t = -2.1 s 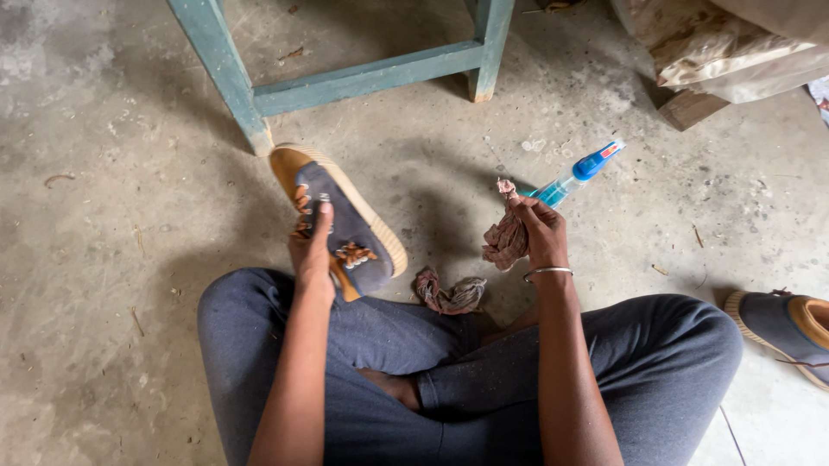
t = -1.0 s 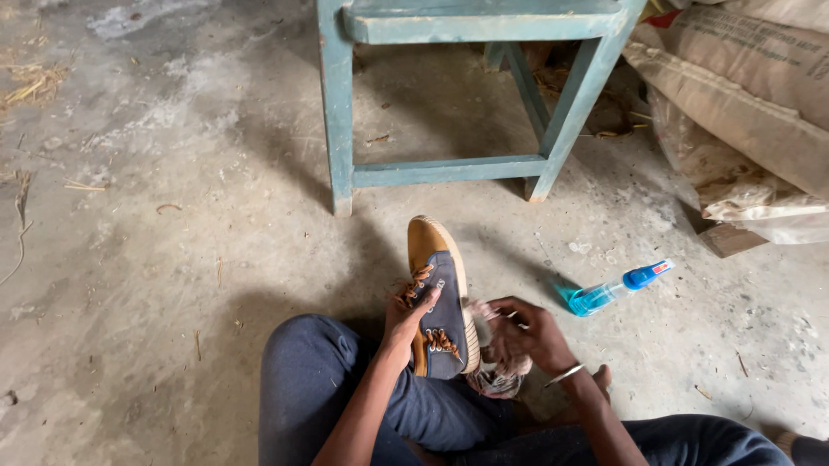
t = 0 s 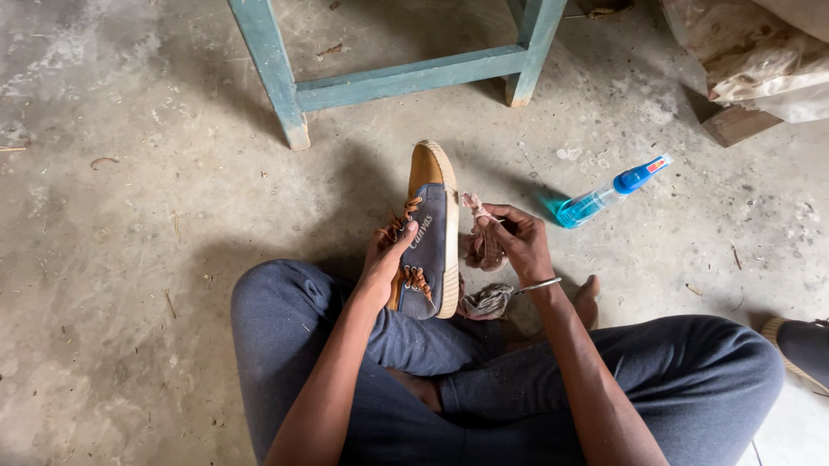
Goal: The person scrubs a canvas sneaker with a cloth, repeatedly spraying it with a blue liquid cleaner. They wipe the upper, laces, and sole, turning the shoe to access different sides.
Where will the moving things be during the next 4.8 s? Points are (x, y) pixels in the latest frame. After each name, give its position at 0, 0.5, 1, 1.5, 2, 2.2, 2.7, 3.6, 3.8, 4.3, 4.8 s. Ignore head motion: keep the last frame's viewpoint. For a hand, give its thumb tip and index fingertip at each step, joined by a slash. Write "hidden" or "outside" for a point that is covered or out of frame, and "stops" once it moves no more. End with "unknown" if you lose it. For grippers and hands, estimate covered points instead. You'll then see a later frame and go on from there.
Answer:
blue and tan canvas sneaker: (429, 233) (418, 235) (426, 250) (421, 253) (415, 249) (421, 253) (423, 255) (383, 213) (396, 214) (419, 223) (402, 214)
crumpled pinkish cloth: (483, 238) (453, 242) (441, 241) (442, 231) (437, 240) (446, 225) (443, 220) (436, 281) (457, 237) (455, 230) (467, 229)
left hand: (415, 226)/(407, 226) (419, 229)/(416, 228) (423, 235)/(419, 236) (419, 236)/(423, 233) (412, 230)/(419, 229) (416, 233)/(427, 230) (420, 235)/(426, 236) (362, 197)/(397, 201) (377, 208)/(407, 211) (414, 222)/(414, 220) (393, 211)/(392, 206)
right hand: (484, 223)/(481, 211) (452, 236)/(451, 221) (455, 223)/(461, 225) (452, 218)/(456, 216) (444, 232)/(452, 228) (455, 208)/(460, 207) (459, 211)/(465, 206) (435, 276)/(428, 278) (484, 224)/(476, 225) (486, 221)/(476, 225) (476, 226)/(483, 211)

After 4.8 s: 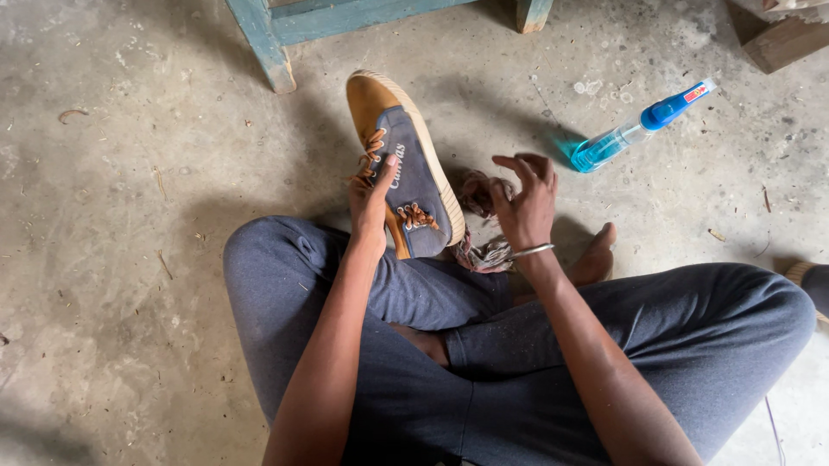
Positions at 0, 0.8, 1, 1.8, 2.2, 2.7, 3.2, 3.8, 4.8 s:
blue and tan canvas sneaker: (404, 166) (466, 132) (455, 138) (423, 149) (412, 146) (386, 158) (415, 175) (413, 180) (398, 169)
left hand: (395, 162)/(394, 157) (367, 158)/(388, 173) (384, 162)/(403, 164) (435, 196)/(424, 169) (393, 166)/(412, 161) (360, 168)/(389, 155) (383, 175)/(418, 170) (386, 176)/(425, 181) (371, 161)/(411, 164)
right hand: (489, 177)/(496, 159) (522, 179)/(454, 157) (517, 179)/(448, 168) (496, 192)/(456, 174) (449, 221)/(465, 158) (429, 226)/(432, 169) (448, 215)/(450, 151) (442, 221)/(441, 169) (464, 200)/(443, 196)

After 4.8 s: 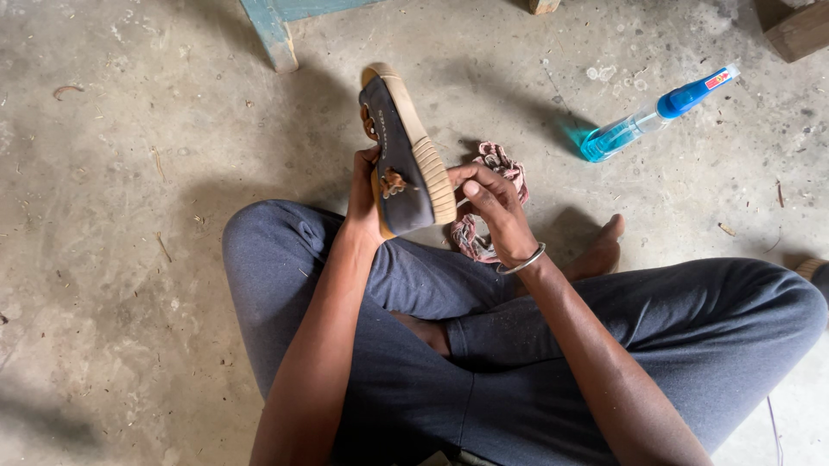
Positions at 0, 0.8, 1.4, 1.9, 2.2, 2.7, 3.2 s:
blue and tan canvas sneaker: (403, 153) (419, 144) (413, 143) (462, 127) (441, 133) (431, 155) (452, 132)
left hand: (376, 144)/(416, 148) (408, 180)/(418, 163) (384, 174)/(408, 152) (432, 170)/(429, 148) (442, 172)/(428, 156) (431, 163)/(425, 156) (450, 187)/(445, 176)
right hand: (470, 187)/(448, 182) (444, 197)/(458, 177) (452, 195)/(460, 174) (463, 183)/(488, 158) (447, 194)/(478, 159) (461, 180)/(470, 171) (467, 177)/(472, 166)

